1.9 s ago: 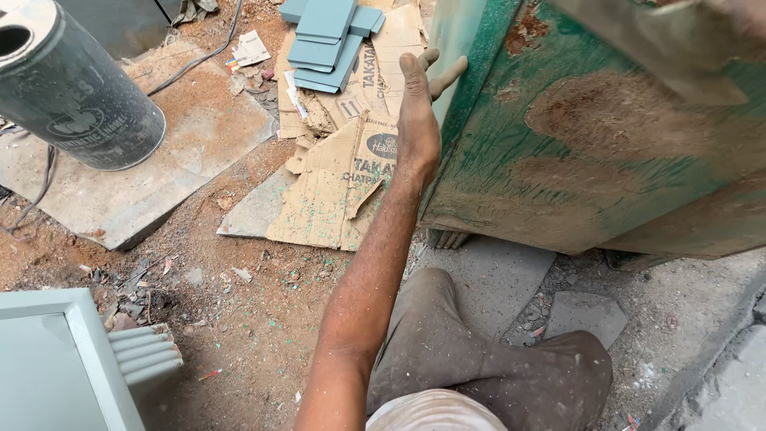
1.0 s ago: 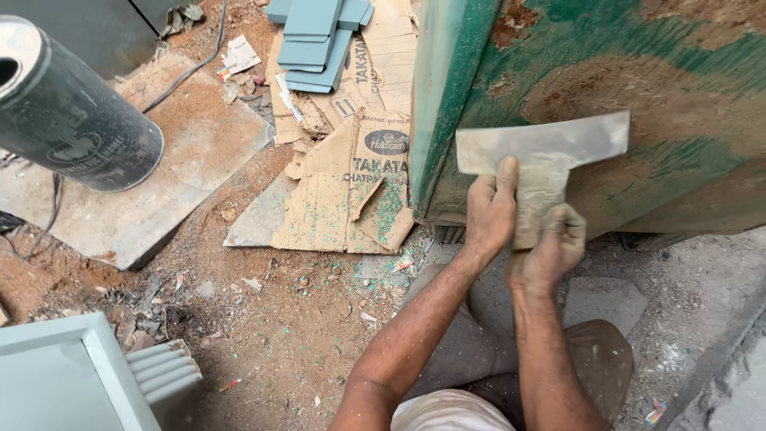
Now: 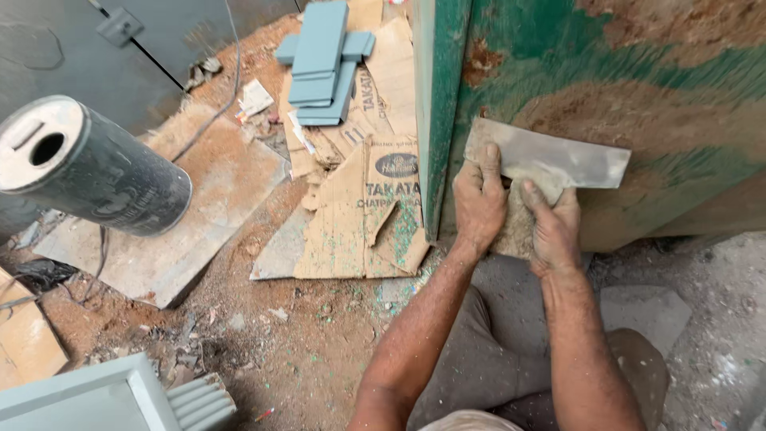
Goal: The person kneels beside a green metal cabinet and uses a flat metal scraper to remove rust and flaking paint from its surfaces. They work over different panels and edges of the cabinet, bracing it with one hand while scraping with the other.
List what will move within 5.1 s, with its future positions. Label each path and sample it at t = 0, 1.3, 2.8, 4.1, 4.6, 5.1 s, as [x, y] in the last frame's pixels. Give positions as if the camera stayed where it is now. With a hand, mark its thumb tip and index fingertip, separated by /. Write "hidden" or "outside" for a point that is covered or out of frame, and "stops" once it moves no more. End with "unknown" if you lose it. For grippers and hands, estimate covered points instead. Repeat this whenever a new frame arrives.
flat metal scraper: [539, 174] [516, 145] [627, 123] [626, 196] [675, 142] [604, 205]
left hand: [491, 152]/[497, 174] [477, 128]/[478, 140] [591, 174]/[579, 182] [657, 187]/[645, 185] [652, 187]/[637, 193] [590, 230]/[613, 233]
right hand: [521, 189]/[534, 172] [509, 167]/[512, 155] [628, 170]/[598, 170] [684, 184]/[658, 186] [702, 175]/[668, 186] [619, 266]/[623, 255]

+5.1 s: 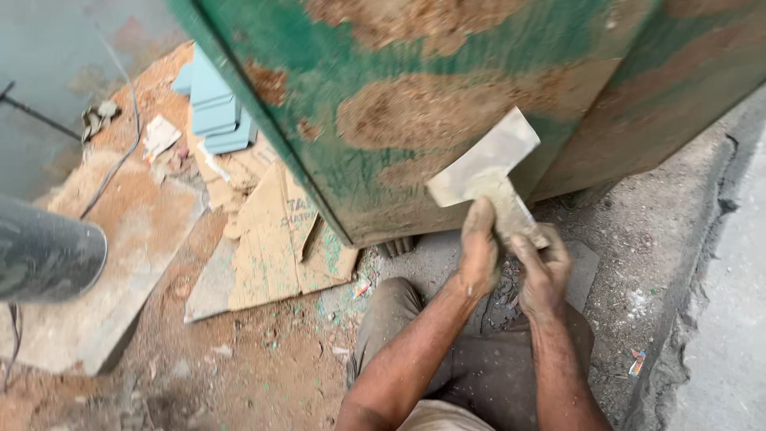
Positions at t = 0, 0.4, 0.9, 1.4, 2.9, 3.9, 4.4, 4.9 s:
flat metal scraper: [491, 180] [564, 131] [475, 118] [447, 93] [433, 188] [505, 182] [445, 186] [392, 245]
left hand: [485, 205]/[506, 204] [552, 208]/[536, 202] [535, 185]/[457, 149] [436, 216]/[380, 208] [331, 251]/[329, 242] [300, 92]/[240, 94] unknown
right hand: [510, 234]/[514, 223] [620, 143]/[629, 131] [497, 122]/[509, 115] [440, 132]/[451, 126] [452, 199]/[446, 187] [527, 190]/[535, 183] [461, 205]/[466, 200] [416, 253]/[413, 248]

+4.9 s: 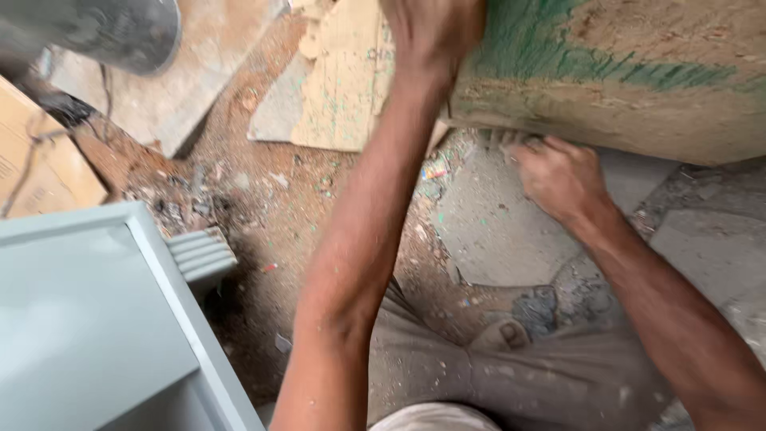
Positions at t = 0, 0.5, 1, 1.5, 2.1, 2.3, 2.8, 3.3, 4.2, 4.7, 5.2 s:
flat metal scraper: [503, 132] [630, 169] [566, 165] [545, 162] [546, 155] [546, 146] [556, 142] [563, 152] [538, 142] [535, 163] [537, 123]
left hand: outside [527, 230]/[573, 219] [531, 156]/[537, 161] [511, 145]/[528, 149] [514, 142]/[514, 163] [508, 143]/[511, 147] [519, 138]/[518, 131] [538, 141]/[535, 154] [502, 137]/[508, 144] [514, 141]/[520, 150] [504, 125]/[496, 141]
right hand: [531, 154]/[530, 146] [639, 222]/[630, 212] [542, 175]/[562, 176] [524, 162]/[535, 154] [529, 156]/[541, 155] [523, 151]/[531, 148] [537, 142]/[541, 138] [558, 147]/[567, 142] [501, 153]/[507, 143] [521, 157]/[530, 142] [499, 129]/[494, 121]

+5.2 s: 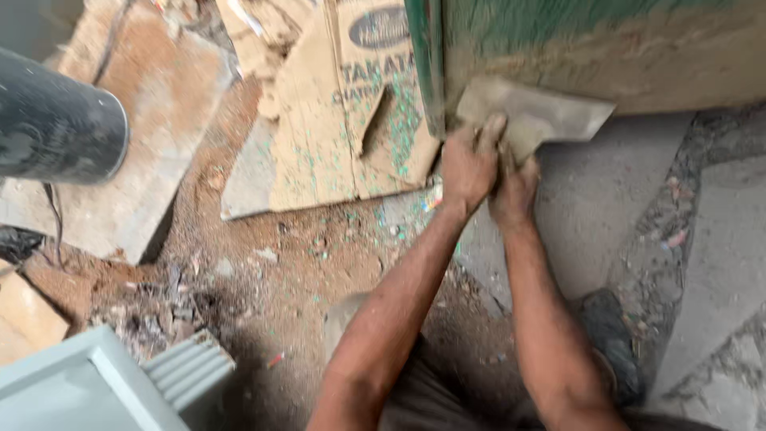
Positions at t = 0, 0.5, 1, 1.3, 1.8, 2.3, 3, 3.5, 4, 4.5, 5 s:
flat metal scraper: [529, 120] [503, 161] [500, 144] [510, 140] [517, 160] [523, 132] [537, 162] [561, 121] [553, 131] [534, 140] [534, 115]
left hand: [495, 131]/[488, 151] [484, 162]/[472, 179] [489, 150]/[481, 155] [495, 147]/[485, 154] [506, 145]/[491, 160] [499, 134]/[493, 132] [515, 149]/[506, 161] [520, 128]/[513, 132] [521, 132]/[516, 131] [505, 134]/[493, 146] [495, 131]/[486, 134]
right hand: [493, 135]/[482, 130] [487, 164]/[476, 150] [486, 138]/[483, 120] [505, 142]/[492, 115] [517, 155]/[502, 143] [512, 133]/[508, 141] [537, 156]/[523, 151] [539, 136]/[530, 146] [538, 141]/[532, 146] [533, 139]/[521, 138] [524, 129]/[510, 132]

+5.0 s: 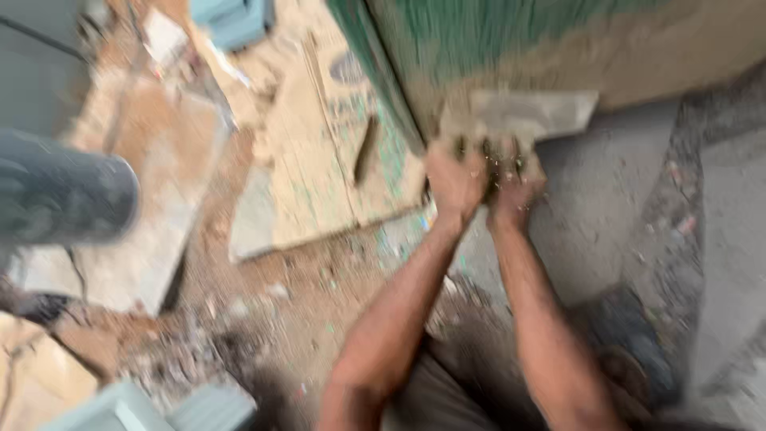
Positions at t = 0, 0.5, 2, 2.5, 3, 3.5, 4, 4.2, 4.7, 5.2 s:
flat metal scraper: [515, 122] [519, 147] [467, 179] [498, 181] [542, 172] [581, 136] [610, 89] [604, 97] [540, 122] [552, 103]
left hand: [479, 143]/[472, 147] [498, 146]/[484, 161] [470, 187]/[453, 190] [496, 200]/[465, 200] [497, 172]/[533, 155] [570, 157]/[580, 130] [595, 127]/[659, 85] [616, 127]/[669, 92] [530, 145]/[611, 100] [510, 185]/[583, 138]
right hand: [506, 137]/[494, 142] [519, 141]/[512, 147] [472, 182]/[449, 186] [463, 217]/[464, 188] [572, 193]/[545, 192] [614, 165]/[601, 127] [658, 106]/[644, 94] [634, 128]/[613, 108] [574, 132]/[560, 111] [561, 132]/[562, 118]

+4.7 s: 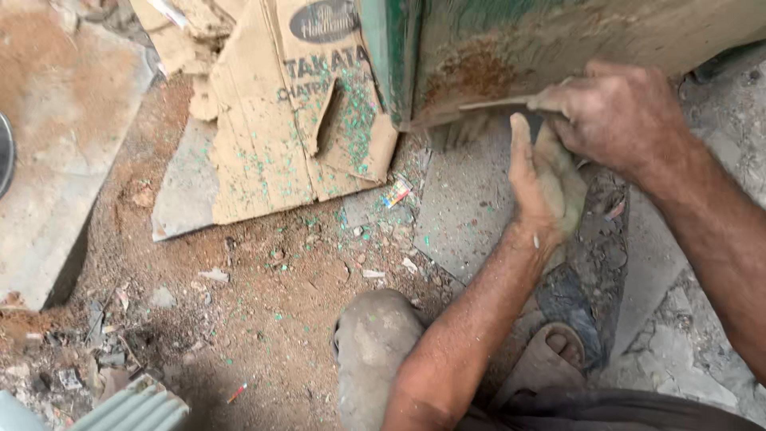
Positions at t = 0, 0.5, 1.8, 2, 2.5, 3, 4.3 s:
flat metal scraper: [521, 102] [535, 82] [472, 90] [474, 102] [470, 111] [455, 118] [485, 130]
left hand: [516, 120]/[582, 87] [487, 162]/[545, 126] [467, 173]/[499, 153] [468, 177]/[501, 156] [461, 176]/[498, 159] [444, 172]/[492, 133] [455, 176]/[482, 160]
right hand: [550, 114]/[541, 92] [542, 112]/[542, 99] [494, 100]/[516, 97] [496, 109]/[513, 105] [501, 112]/[520, 115] [487, 123]/[486, 121] [515, 135]/[521, 123]

